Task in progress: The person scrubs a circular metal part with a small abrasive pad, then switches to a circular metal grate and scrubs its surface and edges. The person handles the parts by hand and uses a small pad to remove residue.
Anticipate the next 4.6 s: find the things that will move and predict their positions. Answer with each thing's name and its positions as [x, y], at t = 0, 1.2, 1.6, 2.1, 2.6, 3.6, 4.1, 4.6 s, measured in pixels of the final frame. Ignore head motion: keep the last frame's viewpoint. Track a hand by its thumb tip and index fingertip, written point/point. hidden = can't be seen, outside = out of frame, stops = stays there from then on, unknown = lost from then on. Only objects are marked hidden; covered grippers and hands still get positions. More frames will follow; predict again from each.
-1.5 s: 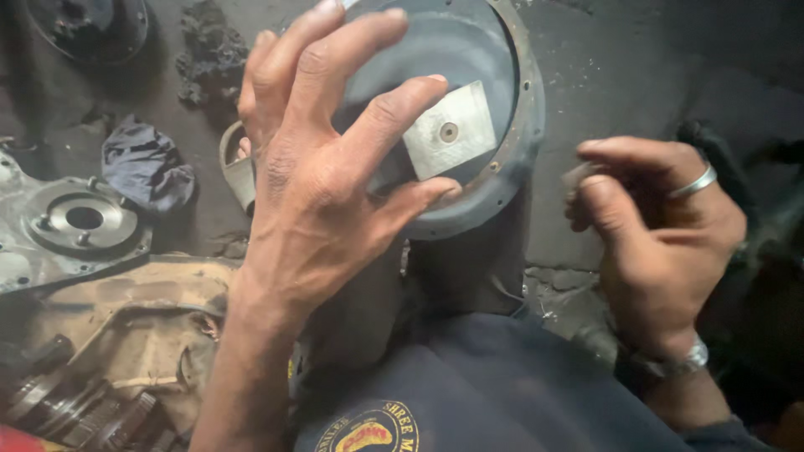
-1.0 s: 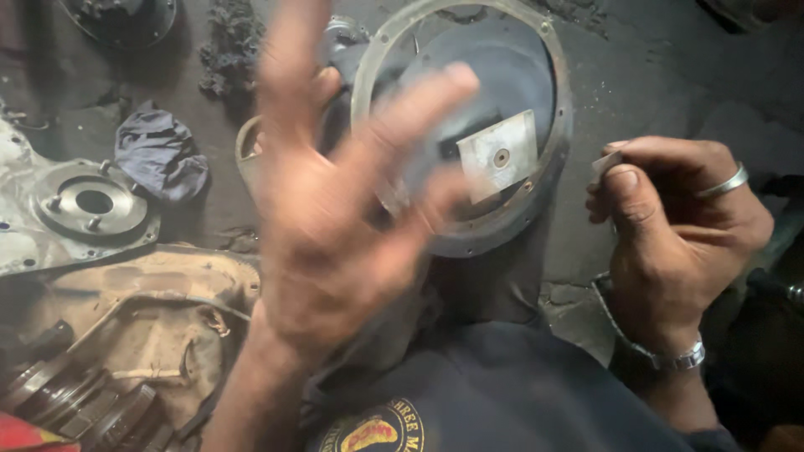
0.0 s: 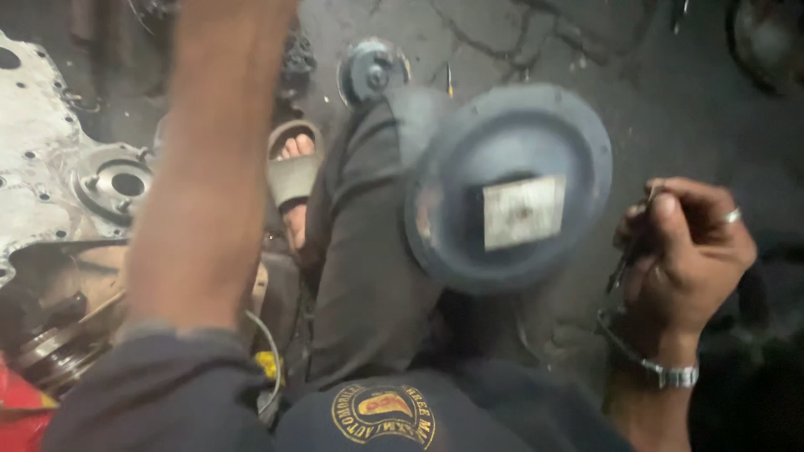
round grey metal cover with square centre block: [509, 191] [509, 191] [517, 173] [523, 171] [534, 176] [534, 187] stops
flat metal scraper blade: [648, 201] [574, 209] [560, 200] [561, 203] [561, 210] [538, 236] [534, 220] [525, 227]
left hand: outside [505, 260]/[551, 97] [503, 248]/[529, 150] [513, 254]/[513, 154] [498, 245]/[567, 155] [506, 248]/[555, 160] [510, 246]/[559, 162] [513, 248]/[558, 161]
right hand: [662, 197]/[660, 197] [583, 216]/[605, 211] [565, 211]/[592, 205] [568, 211]/[598, 212] [562, 220]/[593, 219] [560, 240]/[563, 232] [564, 222]/[551, 215] [561, 231]/[554, 217]

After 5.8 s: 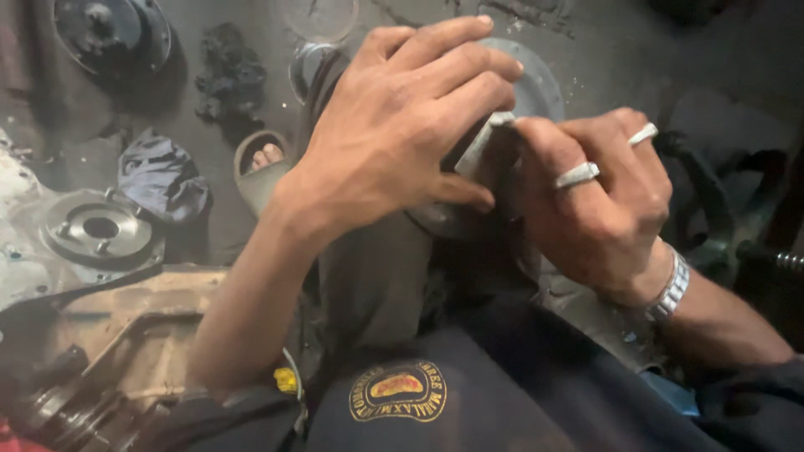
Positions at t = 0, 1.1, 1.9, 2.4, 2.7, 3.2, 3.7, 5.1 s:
flat metal scraper blade: [505, 138] [522, 187] [499, 168] [499, 157] [480, 197] [477, 197] [479, 200] [511, 181]
left hand: [477, 196]/[496, 106] [508, 180]/[497, 161] [469, 196]/[513, 120] [468, 197]/[509, 121] [468, 188]/[506, 119] [465, 186]/[505, 115] [468, 187]/[506, 117] [470, 193]/[499, 117]
right hand: [541, 133]/[524, 123] [534, 205]/[541, 158] [548, 195]/[517, 152] [557, 191]/[522, 144] [526, 208]/[487, 181] [530, 223]/[486, 183] [530, 216]/[493, 185] [554, 205]/[528, 166]

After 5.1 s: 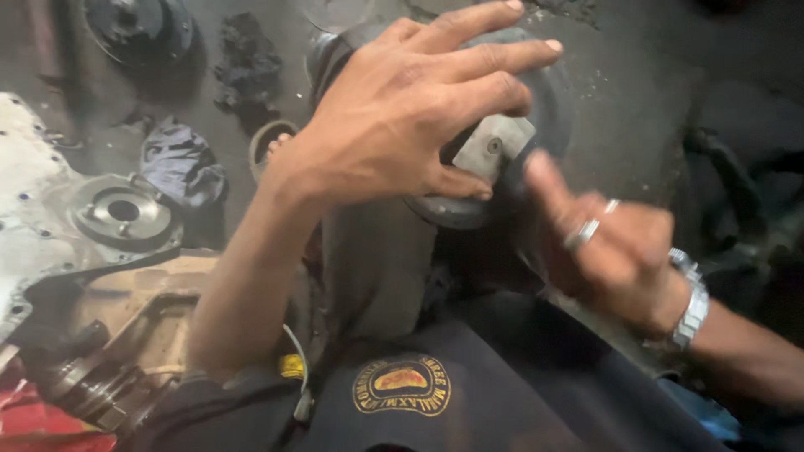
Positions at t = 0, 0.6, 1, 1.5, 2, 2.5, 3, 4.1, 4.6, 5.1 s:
round grey metal cover with square centre block: [485, 131] [483, 134] [479, 107] [471, 115] [473, 112] [473, 114] [475, 112] [472, 113] [472, 112] [467, 123]
flat metal scraper blade: [518, 176] [523, 170] [542, 198] [512, 167] [504, 172] [526, 162] [525, 155] [506, 156] [500, 159] [551, 171]
left hand: [475, 187]/[507, 110] [471, 184]/[501, 113] [496, 183]/[484, 77] [454, 179]/[505, 75] [464, 174]/[487, 84] [469, 176]/[481, 90] [470, 174]/[479, 85] [471, 174]/[478, 88] [467, 180]/[480, 83] [454, 178]/[474, 92]
right hand: [561, 201]/[534, 161] [566, 192]/[538, 149] [553, 222]/[564, 166] [532, 202]/[527, 136] [526, 209]/[522, 141] [533, 190]/[544, 137] [537, 192]/[539, 136] [524, 197]/[513, 155] [519, 198]/[508, 154] [569, 197]/[562, 144]

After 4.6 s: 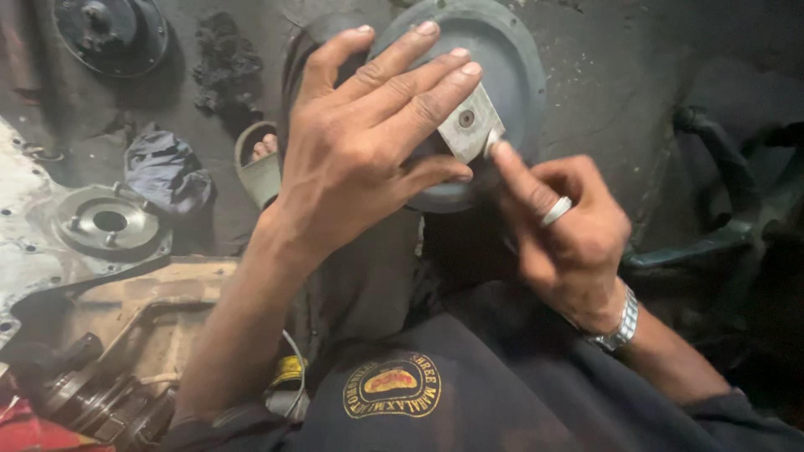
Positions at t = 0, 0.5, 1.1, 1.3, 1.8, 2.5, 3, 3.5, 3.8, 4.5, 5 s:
round grey metal cover with square centre block: [459, 107] [453, 118] [455, 101] [454, 102] [453, 101] [433, 78] [441, 79] [439, 76] [441, 71] stops
flat metal scraper blade: [490, 153] [545, 162] [524, 165] [534, 152] [532, 155] [515, 151] [528, 132] [505, 152] [513, 136] [491, 165] [497, 159]
left hand: [456, 177]/[465, 76] [442, 176]/[459, 86] [460, 170]/[447, 54] [460, 172]/[449, 50] [464, 171]/[455, 45] [383, 33]/[412, 18] [387, 31]/[416, 17] [387, 30]/[412, 16] [388, 31]/[413, 19] [390, 28]/[410, 12] [389, 26]/[409, 12]
right hand: [511, 192]/[498, 149] [564, 189]/[554, 135] [538, 182]/[554, 148] [546, 175]/[565, 146] [542, 180]/[560, 151] [540, 178]/[543, 150] [547, 159]/[554, 127] [527, 174]/[533, 146] [535, 167]/[540, 130] [509, 188]/[513, 159] [513, 185]/[522, 156]

